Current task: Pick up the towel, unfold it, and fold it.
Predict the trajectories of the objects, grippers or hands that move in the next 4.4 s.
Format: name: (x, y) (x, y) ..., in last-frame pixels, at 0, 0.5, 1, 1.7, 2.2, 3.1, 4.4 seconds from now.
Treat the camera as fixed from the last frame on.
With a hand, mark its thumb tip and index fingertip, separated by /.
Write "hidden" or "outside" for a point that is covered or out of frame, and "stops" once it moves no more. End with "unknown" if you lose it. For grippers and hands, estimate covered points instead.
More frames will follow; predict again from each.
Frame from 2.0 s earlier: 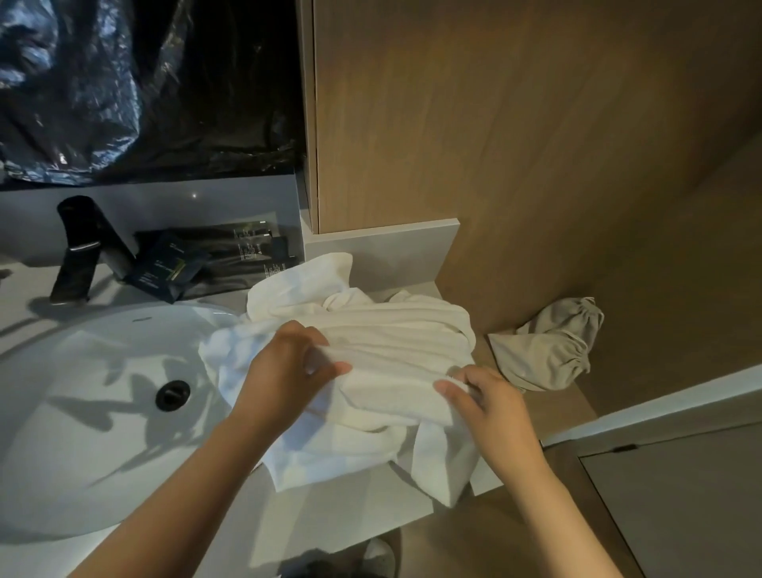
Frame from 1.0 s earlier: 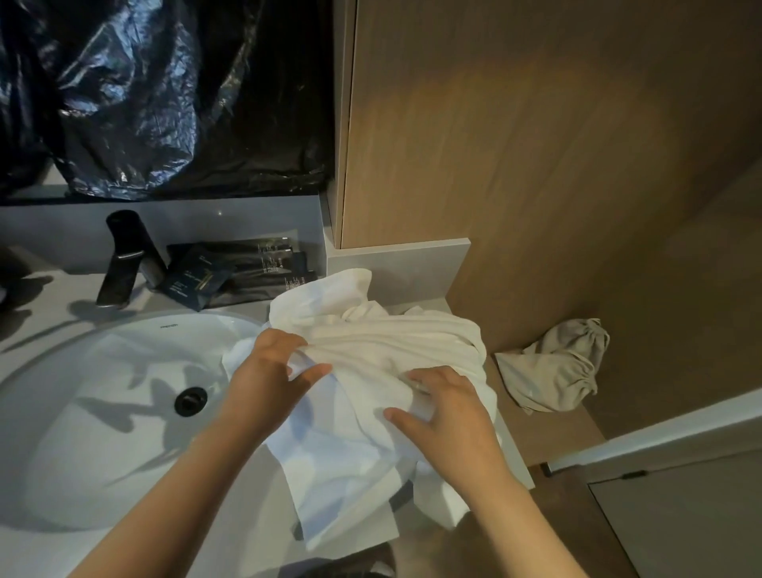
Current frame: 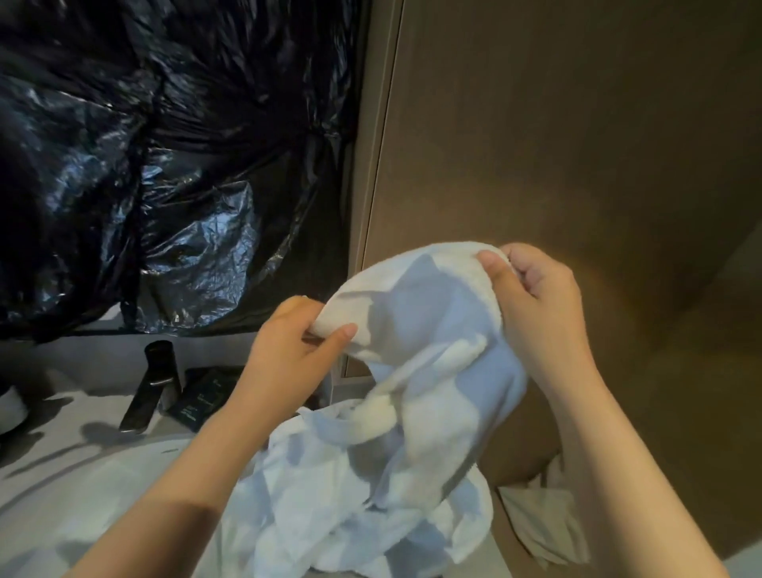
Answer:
white towel: (417, 393) (404, 443) (374, 485) (367, 496) (397, 498) (395, 499) (413, 512)
left hand: (345, 324)/(332, 337) (317, 342)/(309, 368) (332, 375)/(338, 392) (348, 381)/(334, 390) (397, 394)/(398, 350) (370, 376)/(356, 395) (333, 392)/(326, 378)
right hand: (484, 250)/(487, 290) (445, 332)/(452, 348) (385, 414)/(396, 392) (413, 405)/(404, 413) (415, 377)/(422, 400) (452, 413)/(444, 404) (478, 397)/(481, 419)

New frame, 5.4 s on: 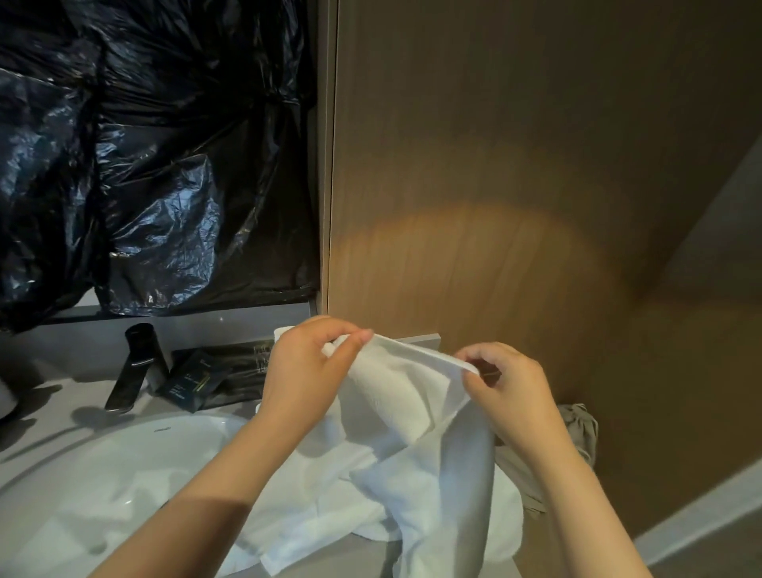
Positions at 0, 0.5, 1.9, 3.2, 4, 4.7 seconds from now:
white towel: (399, 453) (397, 417) (374, 434) (365, 406) (372, 408) (373, 406)
left hand: (366, 331)/(368, 340) (343, 269)/(348, 278) (338, 406)/(330, 409) (366, 421)/(375, 415) (377, 425)/(388, 427) (381, 427)/(386, 421)
right hand: (461, 370)/(450, 361) (515, 362)/(504, 368) (432, 451)/(436, 441) (396, 423)/(392, 424) (402, 427)/(400, 433) (398, 422)/(396, 428)

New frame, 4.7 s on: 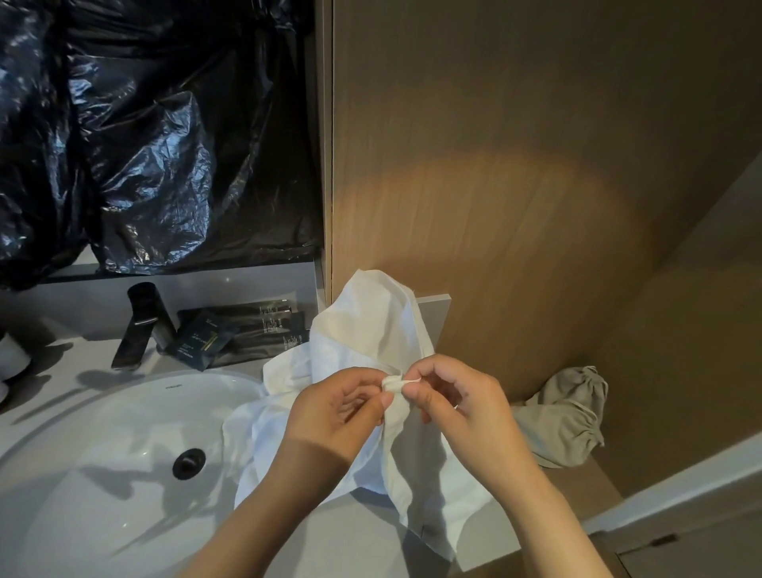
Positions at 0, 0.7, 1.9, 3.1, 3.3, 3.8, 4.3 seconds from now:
white towel: (379, 367) (356, 373) (449, 136) (377, 198) (386, 194) (443, 179) (477, 184)
left hand: (387, 389)/(393, 383) (292, 196)/(307, 191) outside outside outside (435, 29)/outside (481, 10)/outside
right hand: (405, 384)/(403, 390) (474, 319)/(483, 343) outside (481, 21)/(472, 10) (449, 36)/(433, 51) outside/(471, 8) outside

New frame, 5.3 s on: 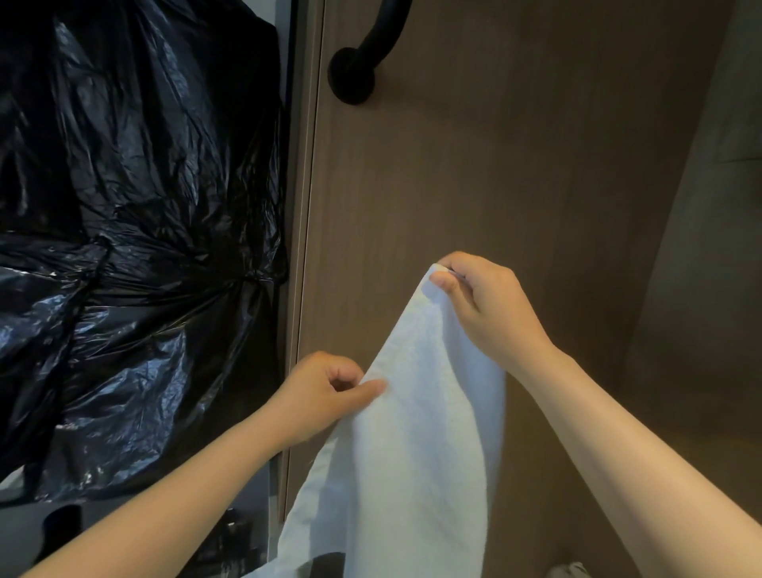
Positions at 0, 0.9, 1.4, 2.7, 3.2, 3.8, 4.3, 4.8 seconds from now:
white towel: (417, 447) (430, 443) (414, 417) (335, 421) (325, 452) (342, 459) (366, 459) (422, 436)
left hand: (387, 381)/(361, 409) (332, 404)/(303, 423) (292, 297)/(282, 327) (363, 274)/(342, 282) (386, 302)/(376, 306) (353, 341)/(354, 345) (374, 350)/(367, 348) (346, 377)/(322, 397)
right hand: (431, 271)/(429, 285) (510, 260)/(505, 270) (543, 269)/(534, 296) (493, 281)/(495, 274) (385, 328)/(370, 330) (415, 318)/(397, 333) (422, 285)/(424, 315) (490, 244)/(488, 277)

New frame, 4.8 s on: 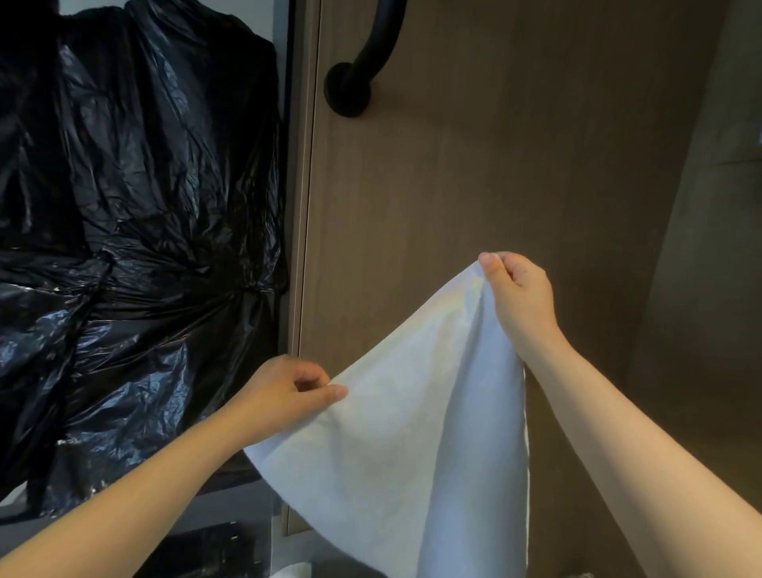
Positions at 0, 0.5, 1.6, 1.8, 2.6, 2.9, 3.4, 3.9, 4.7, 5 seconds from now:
white towel: (423, 447) (428, 421) (390, 464) (384, 467) (394, 504) (395, 518) (389, 537) (375, 533) (369, 515) (350, 504)
left hand: (346, 388)/(322, 409) (298, 331)/(287, 343) (287, 327)/(282, 340) (305, 343)/(300, 356) (386, 349)/(399, 359) (391, 372)/(406, 382) (385, 403)/(401, 403) (388, 401)/(399, 400) (371, 402)/(386, 375) (357, 386)/(362, 359)
right hand: (487, 253)/(487, 286) (542, 258)/(540, 288) (523, 340)/(523, 361) (509, 354)/(513, 374) (428, 342)/(424, 356) (420, 364)/(421, 355) (423, 395)/(403, 392) (404, 407)/(402, 410) (383, 384)/(389, 396) (386, 377)/(385, 386)

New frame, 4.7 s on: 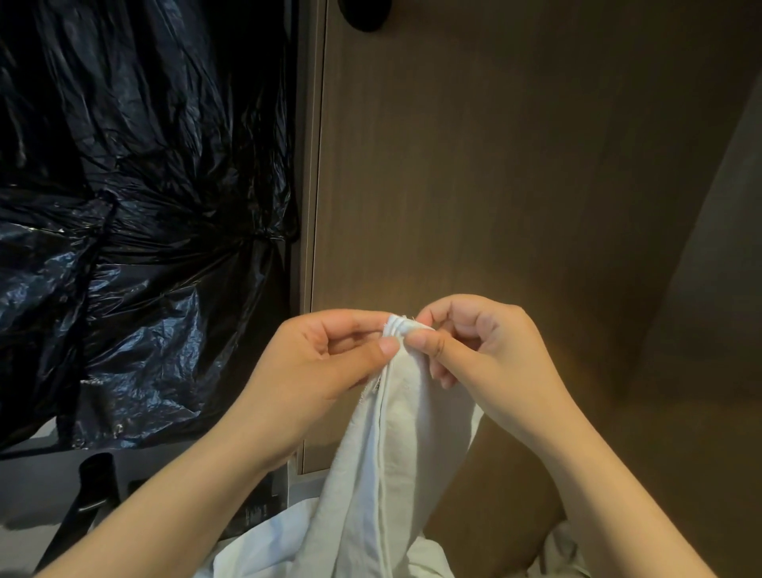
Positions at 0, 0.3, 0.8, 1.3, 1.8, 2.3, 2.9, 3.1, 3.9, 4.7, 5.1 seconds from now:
white towel: (387, 459) (367, 447) (342, 410) (384, 416) (367, 420) (388, 478) (354, 510) (313, 553) outside outside outside
left hand: (390, 346)/(405, 321) (375, 331)/(381, 303) (324, 280)/(328, 253) (304, 288)/(308, 263) (360, 298)/(362, 271) (355, 385)/(361, 359) (296, 445)/(291, 467) (306, 431)/(299, 456) outside outside outside
right hand: (403, 330)/(409, 342) (405, 322)/(404, 331) (453, 365)/(467, 380) (475, 293)/(477, 278) (450, 327)/(450, 309) (395, 332)/(404, 348) (414, 329)/(417, 354) (440, 370)/(436, 400) (460, 571)/(467, 554) outside (299, 561)/(305, 570)

